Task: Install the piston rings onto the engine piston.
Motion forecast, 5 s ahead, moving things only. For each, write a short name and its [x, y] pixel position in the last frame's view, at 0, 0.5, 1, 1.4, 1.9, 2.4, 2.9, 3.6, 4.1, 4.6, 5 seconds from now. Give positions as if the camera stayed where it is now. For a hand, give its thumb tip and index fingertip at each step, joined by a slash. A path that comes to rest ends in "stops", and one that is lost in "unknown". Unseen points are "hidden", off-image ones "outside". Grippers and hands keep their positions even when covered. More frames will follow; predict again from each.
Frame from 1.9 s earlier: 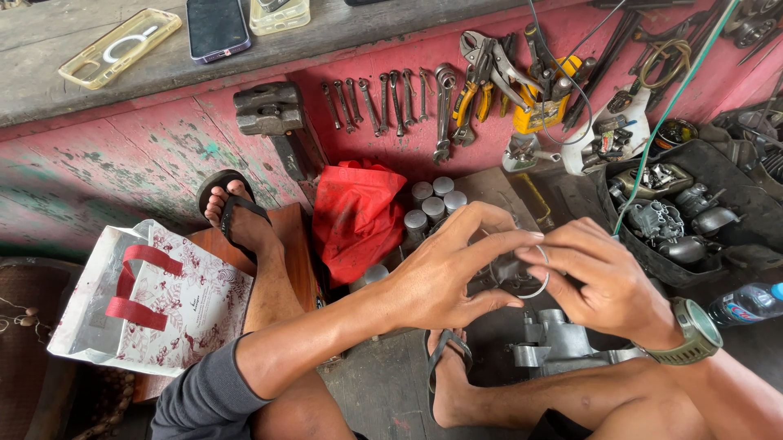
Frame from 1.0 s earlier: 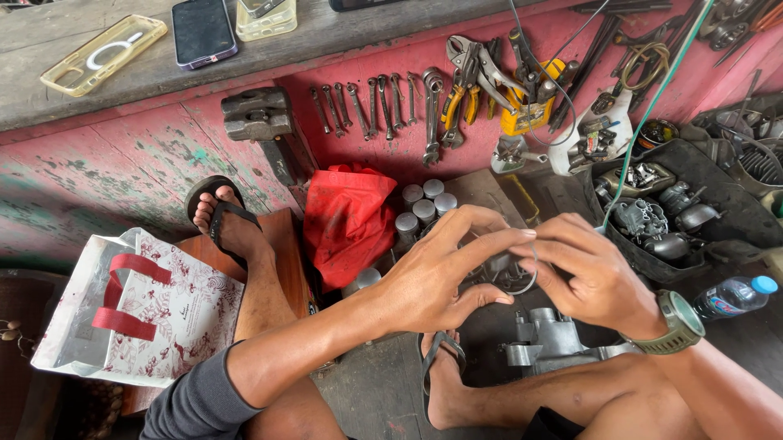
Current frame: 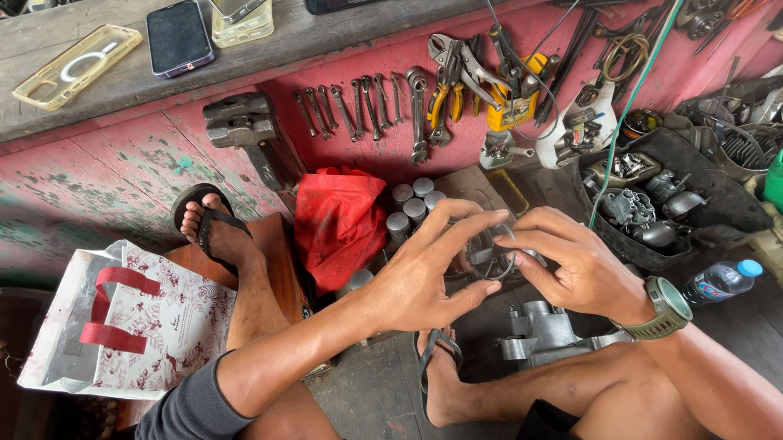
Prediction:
left hand: [496, 285]/[502, 216] [501, 292]/[503, 220] [501, 293]/[501, 219] [497, 288]/[503, 224] [495, 290]/[507, 226] [493, 290]/[510, 231] [493, 292]/[513, 232] [495, 289]/[512, 233] [488, 285]/[509, 234] [485, 284]/[509, 228] [486, 280]/[505, 223]

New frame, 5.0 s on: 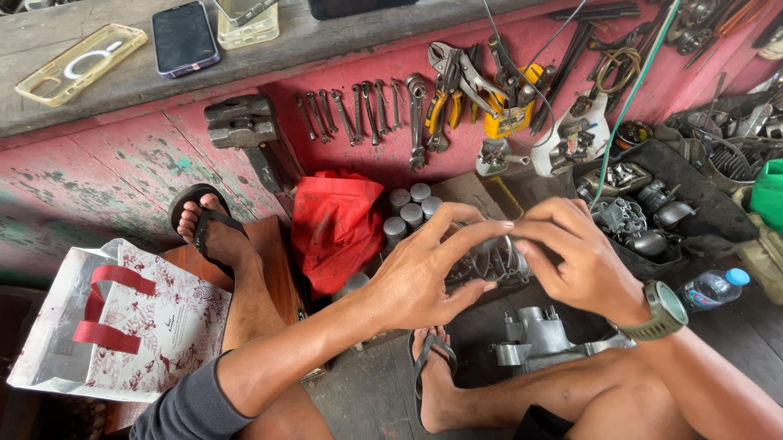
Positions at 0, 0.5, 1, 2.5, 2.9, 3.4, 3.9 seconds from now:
left hand: [484, 282]/[504, 225] [495, 284]/[502, 221] [499, 288]/[499, 215] [483, 282]/[511, 237] [482, 282]/[511, 238] [482, 283]/[510, 232] [489, 282]/[506, 229]
right hand: [518, 245]/[508, 234] [515, 253]/[503, 240] [515, 252]/[507, 236] [516, 250]/[507, 250] [518, 247]/[509, 242] [511, 256]/[495, 252] [513, 250]/[502, 245]

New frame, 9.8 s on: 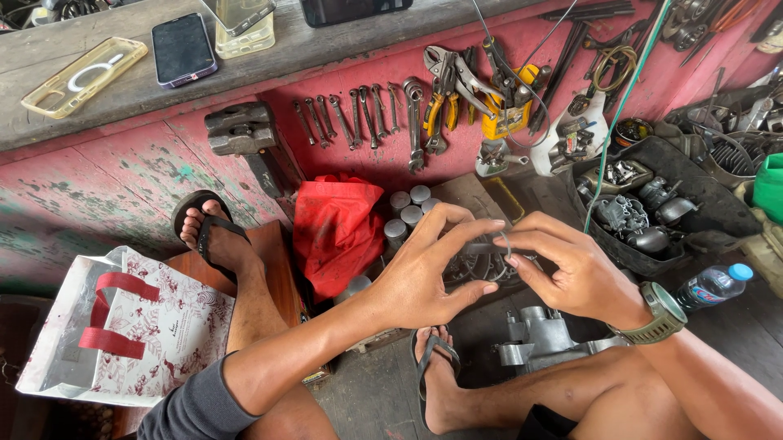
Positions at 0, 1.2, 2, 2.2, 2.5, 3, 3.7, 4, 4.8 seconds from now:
right hand: [511, 255]/[493, 251] [510, 258]/[494, 254] [508, 260]/[496, 248] [510, 257]/[508, 244] [509, 258]/[509, 241] [510, 255]/[511, 240] [507, 255]/[508, 243] [507, 254]/[509, 243] [504, 256]/[498, 243]

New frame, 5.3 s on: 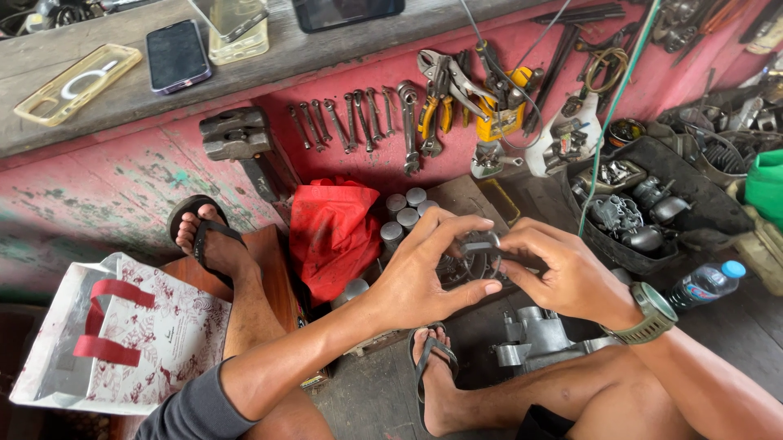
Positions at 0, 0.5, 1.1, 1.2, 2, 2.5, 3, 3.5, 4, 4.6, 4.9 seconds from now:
left hand: [492, 285]/[488, 222] [491, 284]/[483, 221] [490, 282]/[479, 220] [490, 282]/[479, 220] [488, 282]/[478, 218] [484, 285]/[480, 220] [487, 293]/[484, 225] [487, 295]/[488, 229] [484, 298]/[489, 232] [483, 301]/[490, 235] [484, 305]/[495, 239]
right hand: [501, 259]/[489, 248] [503, 257]/[495, 246] [501, 255]/[493, 244] [502, 253]/[493, 243] [504, 249]/[492, 234] [503, 255]/[495, 244] [506, 263]/[500, 252] [507, 269]/[502, 259] [509, 274]/[502, 263] [514, 270]/[502, 264] [516, 268]/[501, 263]

